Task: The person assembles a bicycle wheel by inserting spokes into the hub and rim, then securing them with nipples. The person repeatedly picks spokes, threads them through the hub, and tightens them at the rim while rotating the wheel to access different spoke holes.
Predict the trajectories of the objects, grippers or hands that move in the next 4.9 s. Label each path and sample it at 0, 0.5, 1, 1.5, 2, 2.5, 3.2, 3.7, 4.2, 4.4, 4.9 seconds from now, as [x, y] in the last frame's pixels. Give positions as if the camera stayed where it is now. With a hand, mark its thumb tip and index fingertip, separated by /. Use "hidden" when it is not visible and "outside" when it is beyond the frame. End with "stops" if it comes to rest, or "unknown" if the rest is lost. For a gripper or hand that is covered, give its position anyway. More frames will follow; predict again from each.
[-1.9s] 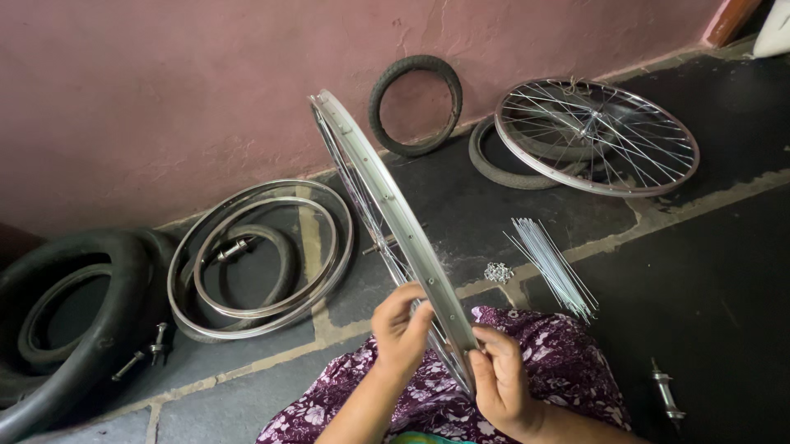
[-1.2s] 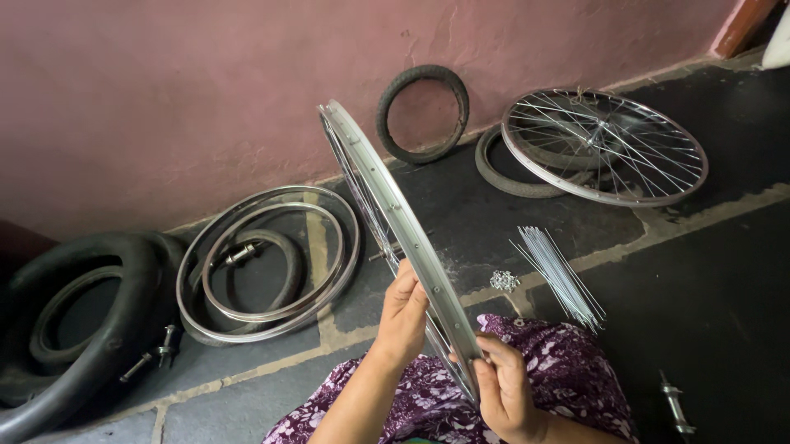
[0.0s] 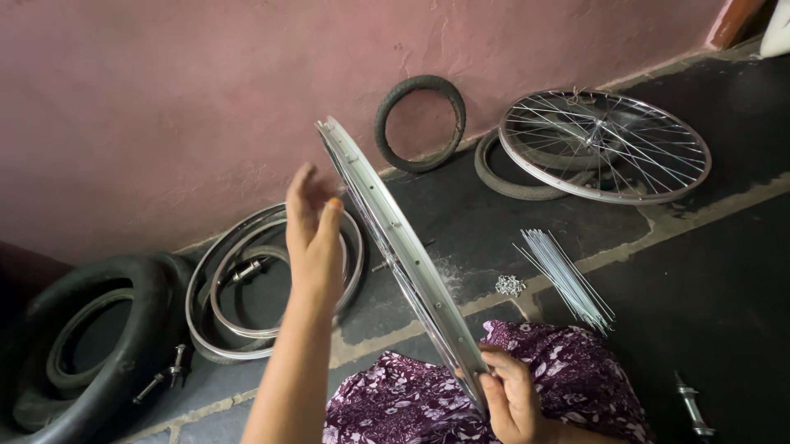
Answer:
partly laced bicycle wheel: [402, 261] [400, 261] [368, 258] [340, 270] [347, 272] [349, 271] [310, 281] [299, 281] [302, 281] [300, 284] [337, 283]
thin steel spoke: hidden hidden hidden hidden hidden [589, 238] [453, 248] [449, 260] [442, 261] [413, 267] [363, 259]
left hand: [335, 203]/[313, 169] [326, 186]/[347, 150] [411, 311]/[353, 253] [291, 385]/[264, 313] [304, 426]/[273, 369] [311, 401]/[284, 349] [262, 439]/[224, 381] [252, 437]/[208, 385] [258, 441]/[217, 390] outside/[220, 401] outside/[289, 429]
right hand: [485, 380]/[485, 356] [478, 385]/[476, 361] [431, 402]/[424, 359] [554, 302]/[560, 286] [584, 313]/[594, 311] [614, 280]/[612, 276] [527, 243]/[512, 246] [517, 249]/[504, 254] [508, 253]/[492, 256] [473, 264]/[459, 265] [426, 271]/[410, 267]

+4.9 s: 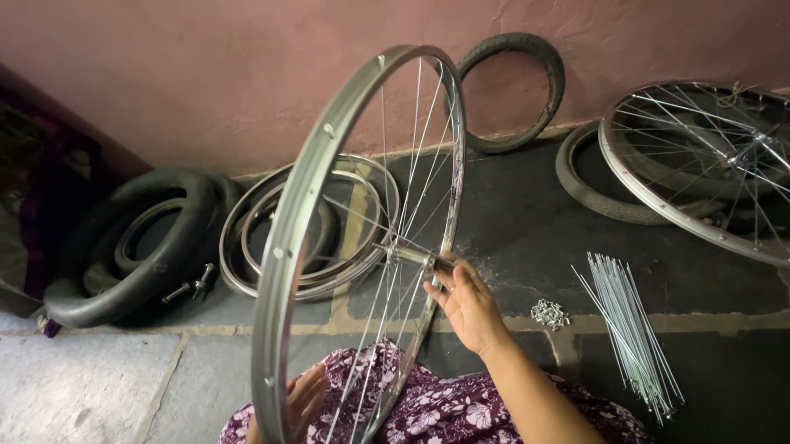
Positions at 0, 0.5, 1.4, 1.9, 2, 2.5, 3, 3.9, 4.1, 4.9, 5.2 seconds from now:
partly laced bicycle wheel: [363, 253] [364, 253] [336, 252] [336, 254] [334, 254] [336, 255] [325, 253] [331, 253] [342, 255] [361, 247] [372, 244]
thin steel spoke: [395, 236] [399, 245] [333, 185] [347, 197] [346, 193] [346, 173] [363, 184] [320, 241] [336, 265] [344, 262] [366, 268]
left hand: [285, 402]/[284, 376] [326, 256]/[343, 247] [314, 146]/[303, 148] [380, 172]/[328, 154] [373, 188]/[333, 166] [384, 135]/[309, 137] [349, 128]/[358, 118] [267, 222]/[296, 202] [212, 295]/[292, 266] [318, 281]/[322, 257] [333, 313]/[351, 285]
right hand: [460, 268]/[444, 259] [451, 279]/[438, 265] [437, 292]/[428, 271] [434, 293]/[426, 273] [433, 293]/[424, 274] [433, 294]/[423, 277] [428, 297]/[420, 276] [429, 297]/[422, 274] [431, 293]/[427, 266] [417, 254]/[408, 244] [416, 256]/[405, 244]

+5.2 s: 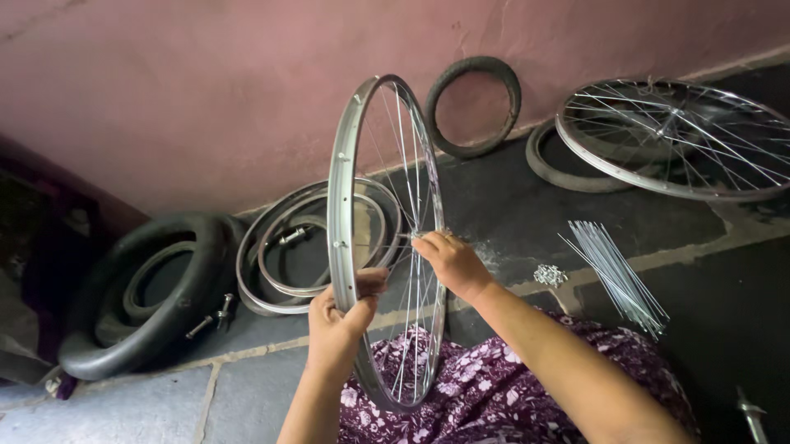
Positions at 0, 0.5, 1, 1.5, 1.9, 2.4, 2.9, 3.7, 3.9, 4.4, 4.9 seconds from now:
partly laced bicycle wheel: [388, 242] [353, 239] [343, 242] [394, 237] [428, 228] [417, 243] [425, 241] [432, 243] [432, 244] [428, 244] [423, 242]
small metal spoke nipple: hidden hidden hidden [548, 282] [480, 400] [464, 401] [470, 403] [481, 299] [471, 284] [473, 280] [464, 282]
left hand: [368, 303]/[379, 277] [336, 342]/[340, 307] [342, 366]/[348, 329] [410, 338]/[416, 310] [471, 290]/[463, 276] [449, 294]/[466, 287] [470, 291]/[472, 293] [465, 284]/[472, 281] [467, 286]/[475, 280] [469, 284]/[475, 276] [462, 283]/[469, 276]
right hand: [424, 250]/[413, 240] [579, 288]/[575, 281] [556, 301]/[560, 295] [545, 273]/[546, 269] [488, 399]/[486, 396] [468, 404]/[466, 404] [473, 407]/[470, 403] [489, 305]/[487, 289] [481, 297]/[475, 281] [477, 298]/[471, 282] [470, 296]/[468, 284]

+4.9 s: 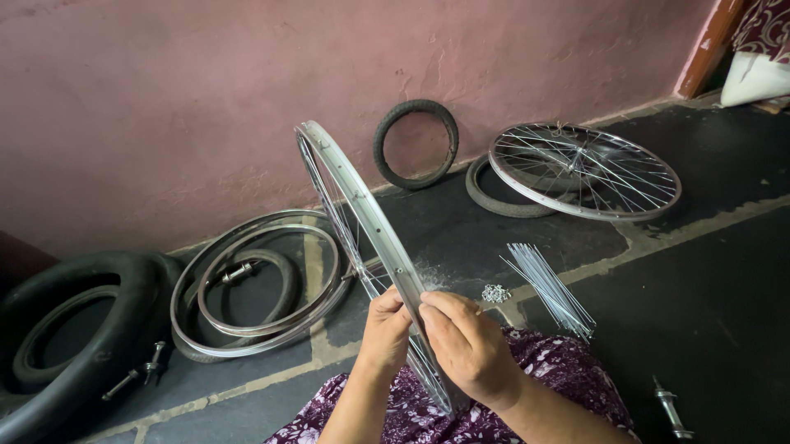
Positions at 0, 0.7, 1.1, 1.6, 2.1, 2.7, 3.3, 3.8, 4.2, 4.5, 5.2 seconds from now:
left hand: [418, 305]/[423, 298] [426, 299]/[431, 298] [430, 303]/[438, 299] [429, 299]/[436, 296] [425, 314]/[429, 307] [428, 322]/[438, 317] [428, 320]/[440, 321] [429, 326]/[433, 318] [425, 319]/[443, 324] [436, 338]/[440, 308] [444, 352]/[439, 319]
right hand: [427, 314]/[425, 302] [445, 308]/[447, 298] [437, 312]/[435, 299] [438, 313]/[433, 300] [427, 332]/[426, 314] [452, 351]/[458, 322] [451, 352]/[453, 322] [449, 354]/[449, 327] [450, 355]/[448, 328] [450, 347]/[450, 317] [407, 243]/[393, 225]

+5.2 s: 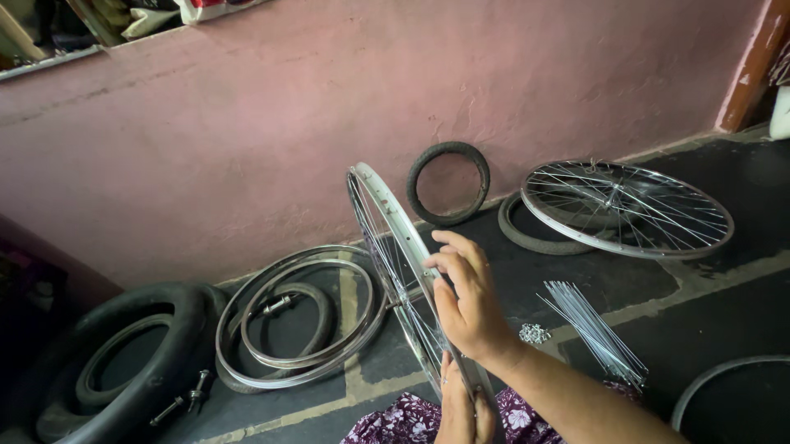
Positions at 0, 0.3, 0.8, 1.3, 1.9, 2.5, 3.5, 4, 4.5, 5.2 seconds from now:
partly laced bicycle wheel: [417, 298] [418, 299] [421, 296] [421, 296] [419, 296] [413, 300] [346, 310] [330, 319] [335, 309] [347, 315]
left hand: [480, 395]/[474, 359] [480, 394]/[476, 361] [484, 390]/[491, 373] [488, 388]/[488, 366] [488, 388]/[494, 370] [471, 395]/[472, 369] [347, 420]/[320, 384] outside/[282, 435] [299, 438]/[271, 369] outside/[271, 378]
right hand: [441, 280]/[427, 261] [443, 287]/[431, 273] [434, 242]/[414, 223] [409, 217]/[391, 211] [396, 195]/[377, 193] [364, 181]/[356, 185] [566, 352]/[569, 334] [601, 364]/[608, 362] [590, 348]/[605, 350] [531, 316]/[521, 296]

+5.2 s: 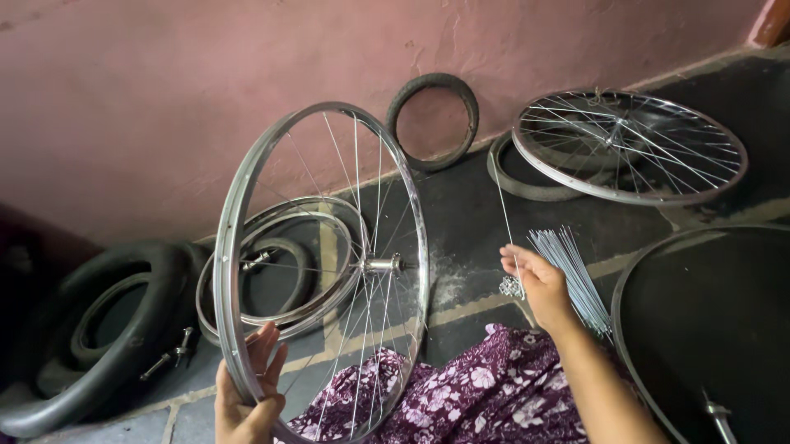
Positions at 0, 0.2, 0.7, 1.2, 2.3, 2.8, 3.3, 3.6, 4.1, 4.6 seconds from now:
partly laced bicycle wheel: [323, 271] [316, 274] [287, 281] [286, 280] [333, 269] [334, 270] [330, 273] [330, 272] [337, 276] [315, 283]
thin steel spoke: [509, 229] [504, 221] [460, 264] [449, 271] [388, 261] [415, 258] [415, 260] [411, 262] [415, 263] [406, 274]
left hand: [276, 403]/[248, 335] [263, 409]/[234, 343] [208, 427]/[177, 369] [206, 417]/[177, 360] [269, 383]/[269, 350] [332, 373]/[333, 354] [334, 376]/[337, 360] [334, 373]/[339, 359] [322, 379]/[326, 368] [321, 289]/[326, 280]
right hand: [517, 265]/[508, 244] [524, 240]/[515, 229] [518, 259]/[501, 262] [498, 266]/[482, 268] [423, 272]/[414, 265] [453, 271]/[427, 256] [454, 279]/[423, 259] [455, 283]/[422, 259] [451, 286]/[425, 261] [435, 301]/[415, 266]

